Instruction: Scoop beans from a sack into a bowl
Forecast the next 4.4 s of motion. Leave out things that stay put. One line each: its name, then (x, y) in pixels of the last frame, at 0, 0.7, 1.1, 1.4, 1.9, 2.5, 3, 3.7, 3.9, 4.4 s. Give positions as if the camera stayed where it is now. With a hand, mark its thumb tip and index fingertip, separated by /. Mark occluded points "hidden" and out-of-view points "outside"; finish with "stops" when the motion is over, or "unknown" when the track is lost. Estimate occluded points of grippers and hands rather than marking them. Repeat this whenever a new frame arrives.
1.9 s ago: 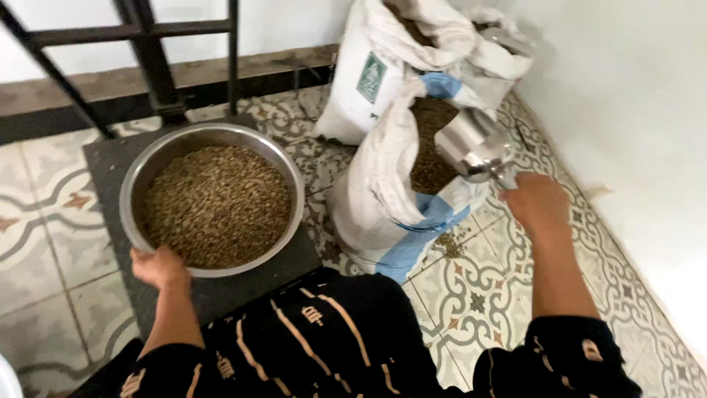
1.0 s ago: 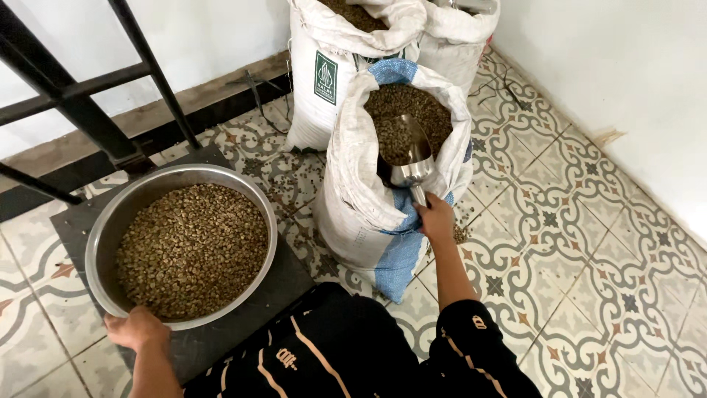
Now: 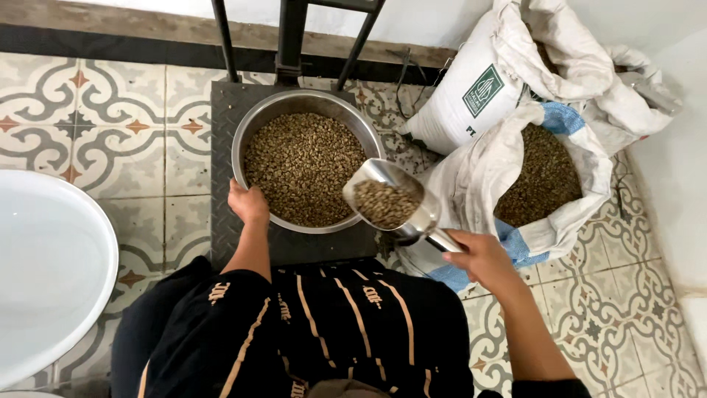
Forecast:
shiny metal scoop: (395, 201) (415, 166) (492, 153) (578, 203) (537, 220) (533, 205) (518, 194) (345, 167) (352, 143) (555, 165)
right hand: (445, 255)/(443, 231) (453, 204)/(457, 192) (531, 211)/(536, 195) (609, 257)/(620, 269) (544, 252)/(547, 259) (512, 255)/(522, 244) (532, 265)/(540, 249) (388, 208)/(391, 188) (387, 186)/(391, 164) (567, 240)/(588, 219)

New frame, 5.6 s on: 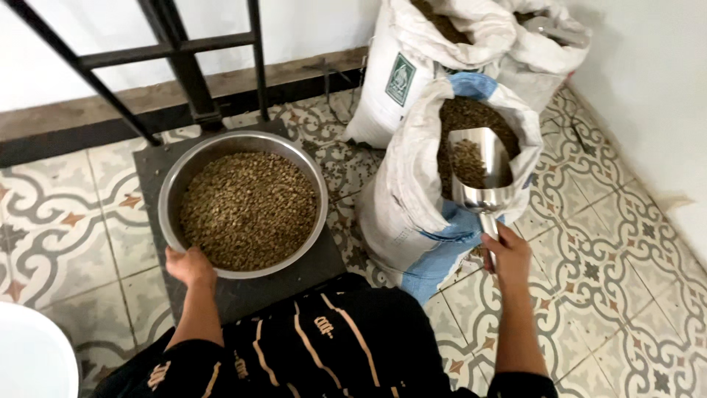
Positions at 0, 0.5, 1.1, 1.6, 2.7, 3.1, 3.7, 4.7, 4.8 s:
shiny metal scoop: (481, 174) (336, 204) (275, 171) (501, 176) (484, 167) (379, 200) (322, 173) (476, 201) (472, 195)
left hand: (196, 247)/(168, 246) (196, 250)/(177, 241) (199, 248)/(180, 239) (191, 262)/(165, 250) (193, 250)/(163, 245) (193, 249)/(178, 240) (197, 250)/(178, 241) (180, 284)/(160, 265) (186, 267)/(171, 253)
right hand: (483, 235)/(490, 222) (393, 246)/(394, 218) (328, 209)/(330, 177) (546, 224)/(544, 227) (488, 233)/(496, 218) (433, 254)/(432, 227) (360, 204)/(366, 189) (509, 224)/(506, 227) (490, 222)/(490, 226)

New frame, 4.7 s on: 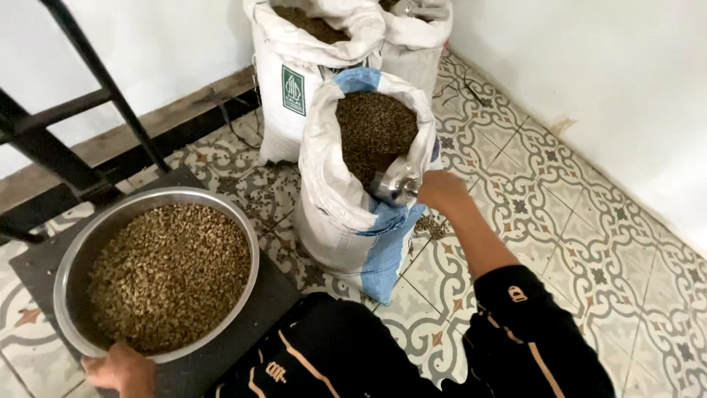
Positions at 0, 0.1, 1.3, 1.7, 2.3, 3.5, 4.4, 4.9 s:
shiny metal scoop: (397, 184) (393, 179) (310, 197) (213, 285) (192, 202) (377, 176) (304, 198) (188, 288)
left hand: (126, 377)/(94, 366) (126, 356)/(103, 349) (129, 337)/(100, 336) (128, 334)/(103, 335) (129, 331)/(106, 331) (118, 351)/(87, 337) (129, 330)/(102, 333) (124, 333)/(102, 332)
right hand: (431, 195)/(430, 198) (416, 198)/(418, 202) (371, 241)/(365, 213) (283, 285)/(270, 265) (262, 226)/(260, 197) (382, 205)/(388, 211) (368, 236)/(362, 214) (256, 287)/(249, 264)

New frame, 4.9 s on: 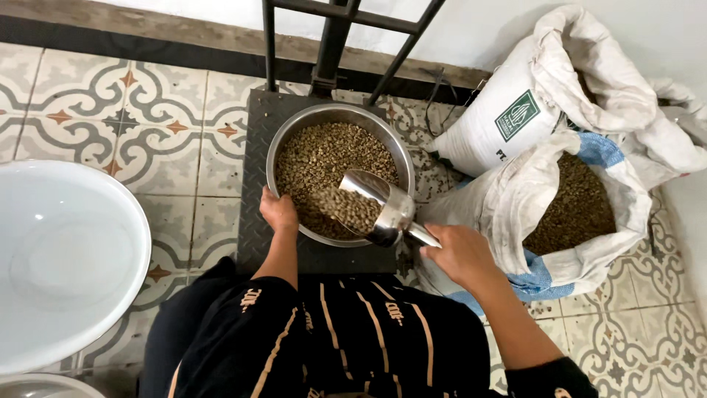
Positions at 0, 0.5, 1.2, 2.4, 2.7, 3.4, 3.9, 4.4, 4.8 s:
shiny metal scoop: (374, 209) (413, 160) (598, 258) (592, 230) (479, 217) (421, 160) (624, 213) (567, 249) (551, 241)
left hand: (283, 197)/(271, 185) (287, 197)/(272, 185) (278, 205)/(261, 185) (278, 192)/(257, 178) (279, 193)/(264, 179) (284, 195)/(272, 183) (272, 204)/(261, 187) (266, 203)/(258, 186) (265, 200)/(256, 180)
right hand: (425, 251)/(425, 229) (450, 207)/(455, 185) (635, 309)/(636, 317) (579, 301)/(592, 289) (518, 290)/(521, 266) (458, 205)/(464, 184) (635, 279)/(655, 278) (573, 278)/(571, 283) (536, 271)/(536, 269)

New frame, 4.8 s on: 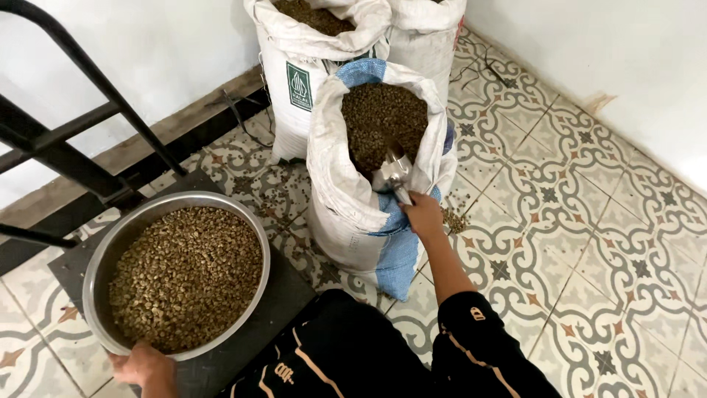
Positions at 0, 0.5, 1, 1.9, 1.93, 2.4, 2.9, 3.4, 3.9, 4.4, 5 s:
shiny metal scoop: (392, 170) (388, 161) (231, 277) (318, 145) (339, 140) (391, 184) (385, 160) (389, 152) (229, 239) (186, 224) (403, 169)
left hand: (144, 350)/(119, 342) (149, 334)/(118, 341) (151, 333)/(125, 336) (145, 344)/(137, 336) (145, 343)/(133, 335) (146, 346)/(129, 336) (146, 344)/(119, 337) (146, 332)/(116, 341) (150, 334)/(127, 333) (149, 331)/(123, 338) (147, 342)/(132, 333)
right hand: (401, 203)/(403, 199) (427, 225)/(427, 202) (294, 281)/(287, 258) (372, 200)/(377, 174) (388, 196)/(398, 171) (417, 204)/(425, 199) (393, 197)/(392, 202) (423, 216)/(424, 195) (289, 251)/(285, 225) (249, 240)/(239, 210) (448, 186)/(453, 191)

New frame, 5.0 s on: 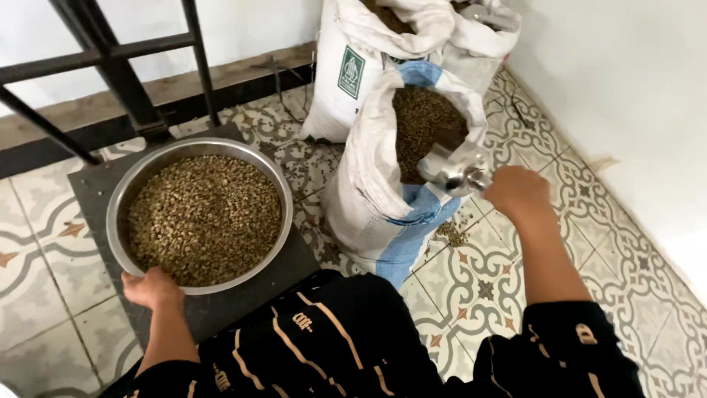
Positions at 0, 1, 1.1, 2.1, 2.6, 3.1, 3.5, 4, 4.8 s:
shiny metal scoop: (454, 168) (428, 158) (434, 155) (243, 228) (264, 155) (448, 166) (421, 167) (424, 151) (287, 227)
left hand: (155, 276)/(142, 263) (151, 279)/(137, 269) (154, 269)/(120, 268) (155, 264)/(130, 262) (160, 266)/(136, 263) (155, 280)/(129, 265) (151, 275)/(127, 266) (153, 277)/(130, 265) (158, 265)/(130, 261)
right hand: (493, 193)/(495, 199) (431, 209)/(437, 191) (440, 212)/(447, 200) (304, 242)/(305, 227) (335, 197)/(335, 166) (484, 184)/(486, 191) (426, 194)/(433, 204) (428, 201)/(430, 192) (350, 246)/(343, 225)

